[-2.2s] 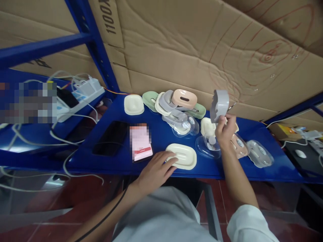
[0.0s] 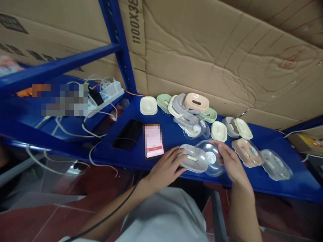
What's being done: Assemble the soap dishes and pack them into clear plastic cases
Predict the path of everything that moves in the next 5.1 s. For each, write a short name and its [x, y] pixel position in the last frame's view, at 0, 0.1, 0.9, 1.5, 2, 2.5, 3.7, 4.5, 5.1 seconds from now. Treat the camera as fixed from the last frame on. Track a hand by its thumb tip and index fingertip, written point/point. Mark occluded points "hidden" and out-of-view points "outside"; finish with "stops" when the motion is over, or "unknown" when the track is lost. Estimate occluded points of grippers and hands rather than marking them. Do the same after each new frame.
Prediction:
grey slotted soap tray: [193, 159] [193, 159] [193, 158] [197, 158] [266, 136] [263, 132] [264, 136] stops
clear plastic cover: [210, 158] [203, 161] [193, 157] [197, 157] [266, 135] [263, 131] [265, 135] stops
grey slotted soap tray: [231, 126] [231, 126] [231, 126] [231, 126] [231, 126] [231, 126] [233, 123] [191, 154] [191, 155]
left hand: [185, 168]/[188, 158] [184, 169]/[188, 157] [186, 170]/[190, 152] [186, 169]/[191, 151] [185, 167]/[188, 158] [185, 167]/[187, 161] [185, 168]/[190, 154] [182, 166]/[189, 158] [177, 166]/[185, 158]
right hand: [219, 145]/[210, 142] [208, 143]/[202, 139] [194, 174]/[195, 153] [196, 175]/[198, 156] [264, 137]/[275, 135] [258, 129]/[265, 131] [240, 137]/[237, 131] [214, 165]/[215, 152] [206, 109]/[203, 106]

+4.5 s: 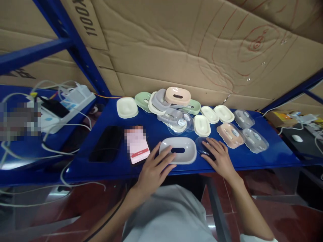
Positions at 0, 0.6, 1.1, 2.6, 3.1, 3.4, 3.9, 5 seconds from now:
grey slotted soap tray: [178, 151] [177, 153] [175, 149] [177, 150] [181, 155] [180, 155] [181, 155] [183, 155]
cream soap dish base: [202, 126] [202, 126] [202, 126] [181, 163] [181, 157] [182, 157] hidden hidden
clear plastic cover: [206, 146] [206, 146] [206, 146] [206, 146] [206, 146] [207, 148] [186, 153] [184, 154]
peach slotted soap tray: [178, 96] [181, 94] [214, 135] [215, 112] stops
left hand: [171, 164]/[177, 155] [165, 166]/[171, 157] [172, 162]/[175, 155] [172, 163]/[174, 156] [176, 169]/[179, 160] [175, 165]/[177, 159] [176, 165]/[176, 148] [174, 166]/[180, 151]
right hand: [204, 156]/[202, 143] [188, 102]/[185, 100] [222, 149]/[220, 142] [196, 154]/[190, 153] [188, 171]/[186, 153] [205, 156]/[204, 145] [188, 163]/[185, 152] [187, 168]/[188, 156]

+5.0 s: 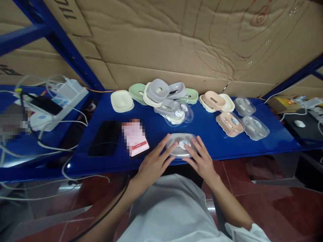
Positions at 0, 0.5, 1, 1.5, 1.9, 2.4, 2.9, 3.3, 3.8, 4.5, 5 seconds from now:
grey slotted soap tray: [181, 146] [180, 145] [197, 138] [206, 127] stops
clear plastic cover: [181, 145] [180, 144] [197, 136] [206, 125] stops
peach slotted soap tray: [213, 100] [213, 100] [213, 100] [211, 99] [179, 141] [176, 146] [175, 148] [176, 144] [179, 143] [179, 143] [176, 144]
cream soap dish base: [206, 106] [206, 106] [206, 106] [206, 106] [206, 106] [207, 103] [208, 102] [179, 147] [180, 144] [180, 144] hidden
clear plastic cover: [185, 113] [185, 113] [185, 113] [185, 113] [185, 113] [185, 113] [185, 113] [185, 113] [185, 113] [185, 112] [178, 141]
left hand: [172, 156]/[177, 142] [172, 155]/[174, 141] [171, 155]/[174, 140] [171, 155]/[175, 148] [174, 162]/[176, 145] [173, 159]/[179, 152] [168, 164]/[176, 157] [175, 158]/[180, 151] [175, 155]/[181, 148] [173, 154]/[177, 149] [172, 155]/[167, 137]
right hand: [185, 158]/[186, 146] [185, 157]/[185, 144] [201, 150]/[201, 136] [214, 103]/[215, 102] [190, 153]/[184, 149] [208, 103]/[212, 104] [213, 116]/[210, 113] [198, 154]/[191, 152] [189, 155]/[185, 143] [190, 116]/[188, 102] [188, 152]/[181, 132]

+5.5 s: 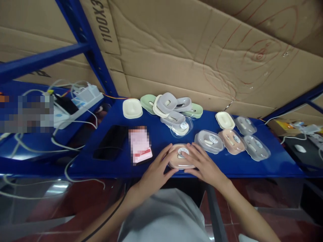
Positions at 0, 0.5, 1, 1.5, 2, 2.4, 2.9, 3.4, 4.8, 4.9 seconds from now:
peach slotted soap tray: [183, 157] [209, 158] [213, 135] stops
clear plastic cover: [183, 155] [210, 156] [213, 134] stops
grey slotted soap tray: [173, 119] [173, 119] [173, 119] [173, 119] [174, 121] [200, 146] [201, 152] [203, 153] [197, 158] [183, 164]
cream soap dish base: [225, 121] [225, 121] [225, 121] [225, 121] [225, 121] [225, 121] [225, 121] [225, 121] [181, 169] [182, 170]
clear plastic cover: [182, 127] [184, 127] [174, 130] [174, 139] [176, 149] [175, 146] [173, 143] [175, 144] [194, 144] [194, 144]
left hand: [173, 166]/[177, 148] [178, 150]/[184, 139] [176, 147]/[178, 137] [175, 155]/[175, 148] [172, 159]/[176, 151] [174, 158]/[177, 149] [167, 157]/[175, 148] [171, 157]/[177, 150] [178, 180]/[179, 161] [177, 178]/[180, 160]
right hand: [186, 170]/[181, 153] [208, 169]/[212, 157] [207, 145]/[206, 133] [191, 155]/[183, 145] [180, 125]/[177, 121] [212, 162]/[207, 154] [209, 167]/[206, 162] [234, 119]/[236, 120] [207, 174]/[202, 164] [200, 178]/[191, 169]

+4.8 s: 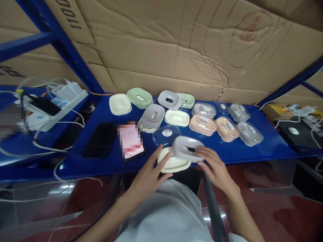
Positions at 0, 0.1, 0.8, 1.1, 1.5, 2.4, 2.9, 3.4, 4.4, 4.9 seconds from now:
grey slotted soap tray: [188, 149] [175, 156] [172, 155] [177, 154] [180, 156] [171, 152] [173, 152] [176, 152] [244, 114] [247, 115]
cream soap dish base: [173, 161] [174, 162] [180, 163] [183, 166] [180, 160] [171, 154] hidden hidden hidden hidden
clear plastic cover: [167, 135] [167, 135] [167, 135] [167, 135] [167, 135] [192, 137] [173, 150] [176, 150] [244, 112] [248, 114]
clear plastic cover: [222, 108] [222, 108] [222, 108] [222, 108] [222, 108] [222, 108] [222, 108] [222, 108] [222, 108] [215, 103]
left hand: [170, 172]/[170, 154] [170, 170]/[171, 153] [166, 169]/[168, 157] [171, 170]/[174, 157] [175, 170]/[178, 158] [167, 163]/[166, 146] [169, 163]/[169, 142] [170, 163]/[169, 143] [167, 161]/[171, 155] [169, 161]/[173, 156]
right hand: [199, 163]/[193, 154] [191, 167]/[182, 160] [193, 148]/[190, 137] [195, 158]/[195, 143] [203, 157]/[201, 149] [194, 151]/[195, 138] [185, 164]/[179, 153] [183, 166]/[179, 152] [250, 113]/[248, 110] [208, 100]/[214, 101]

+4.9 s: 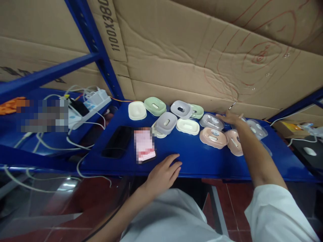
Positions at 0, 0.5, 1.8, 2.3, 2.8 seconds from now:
grey slotted soap tray: [166, 123] [165, 122] [174, 163] [177, 161] [180, 159]
clear plastic cover: [227, 118] [222, 112] [225, 144] [221, 134] [219, 127]
left hand: [179, 168]/[183, 164] [171, 136]/[175, 126] [171, 175]/[172, 172] unknown
right hand: [218, 112]/[223, 114] [219, 111]/[222, 108] [214, 137]/[214, 130] unknown

